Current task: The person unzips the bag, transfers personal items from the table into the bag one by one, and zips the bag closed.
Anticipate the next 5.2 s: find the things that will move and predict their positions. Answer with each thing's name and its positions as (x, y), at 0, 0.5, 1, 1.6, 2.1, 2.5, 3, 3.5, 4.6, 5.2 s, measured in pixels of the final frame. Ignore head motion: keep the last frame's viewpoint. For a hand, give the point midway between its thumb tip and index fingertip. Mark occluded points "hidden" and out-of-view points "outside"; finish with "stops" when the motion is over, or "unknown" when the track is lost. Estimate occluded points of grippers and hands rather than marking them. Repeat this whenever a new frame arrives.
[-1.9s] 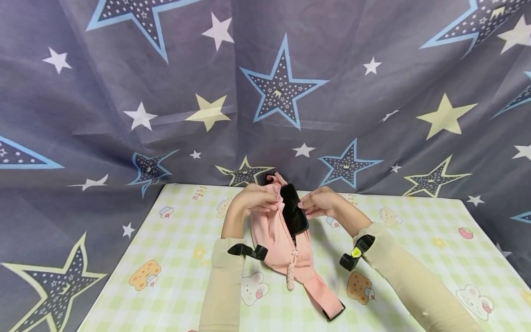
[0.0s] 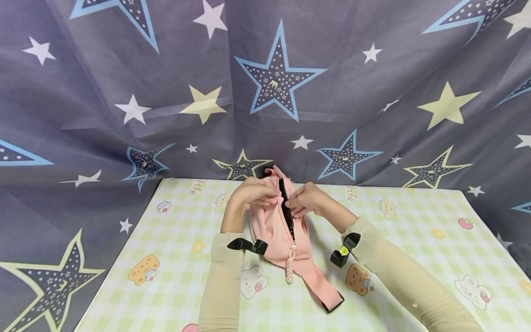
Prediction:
left hand: (272, 192) (272, 193) (271, 193) (272, 193) (272, 194) (273, 193) (274, 193) (275, 195) (259, 174) (262, 177)
right hand: (281, 205) (280, 209) (280, 210) (280, 210) (280, 210) (281, 211) (282, 211) (283, 210) (297, 216) (300, 240)

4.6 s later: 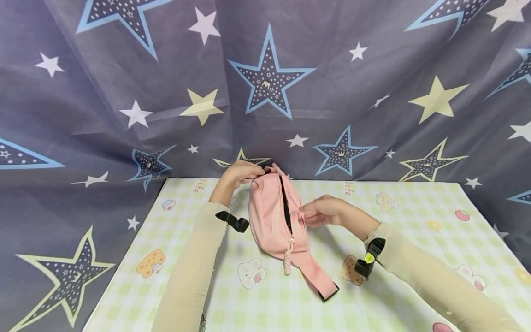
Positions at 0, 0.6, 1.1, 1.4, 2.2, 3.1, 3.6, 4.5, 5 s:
pink waist bag: (277, 219) (276, 219) (276, 219) (277, 218) (277, 219) (279, 210) (276, 208) stops
right hand: (293, 211) (296, 234) (297, 243) (297, 244) (303, 234) (312, 204) stops

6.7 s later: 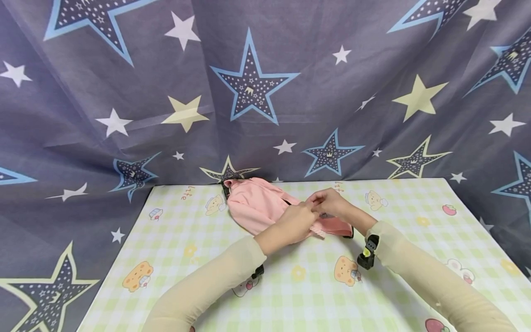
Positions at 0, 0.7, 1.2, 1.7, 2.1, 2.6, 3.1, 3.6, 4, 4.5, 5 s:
pink waist bag: (267, 209) (273, 217) (277, 218) (277, 217) stops
left hand: (309, 223) (292, 209) (295, 204) (291, 199) (288, 199) (287, 198) (286, 199) (274, 193) (275, 191) (271, 186) (264, 182)

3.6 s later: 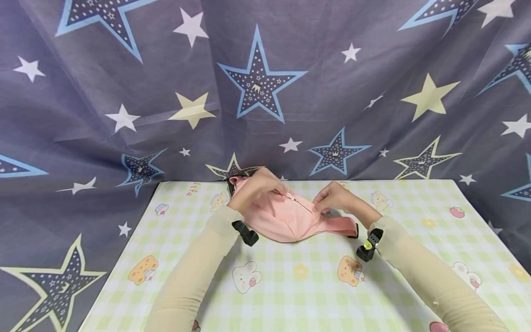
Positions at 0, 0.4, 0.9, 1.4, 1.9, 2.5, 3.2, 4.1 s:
left hand: (279, 192) (280, 189) (276, 184) (269, 180) (256, 173) (257, 172) (258, 173) (243, 170)
right hand: (308, 208) (308, 208) (309, 209) (309, 209) (309, 210) (306, 209) (292, 202) (295, 204)

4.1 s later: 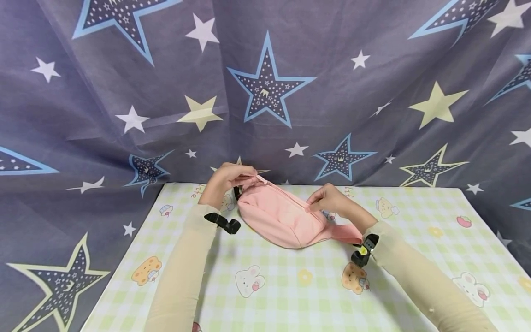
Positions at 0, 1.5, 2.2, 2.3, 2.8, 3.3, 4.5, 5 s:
left hand: (249, 173) (252, 175) (246, 173) (244, 172) (236, 174) (232, 176) (237, 182) (247, 182)
right hand: (300, 208) (305, 211) (305, 211) (305, 211) (305, 212) (305, 212) (308, 209) (320, 224)

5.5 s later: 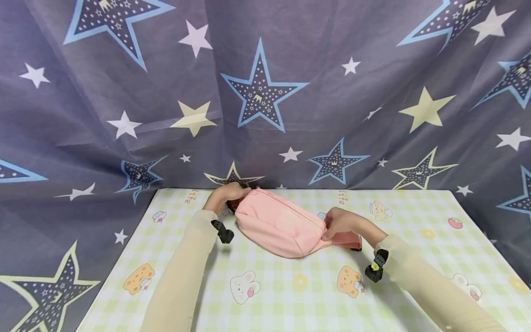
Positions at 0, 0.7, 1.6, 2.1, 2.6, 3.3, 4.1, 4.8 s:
pink waist bag: (280, 223) (278, 225) (283, 226) (289, 212) (289, 213) (288, 216) (291, 198) (288, 199)
left hand: (242, 193) (237, 195) (231, 195) (236, 193) (237, 193) (237, 197) (240, 182) (241, 181)
right hand: (316, 233) (317, 230) (324, 217) (324, 202) (325, 200) (322, 204) (329, 181) (327, 181)

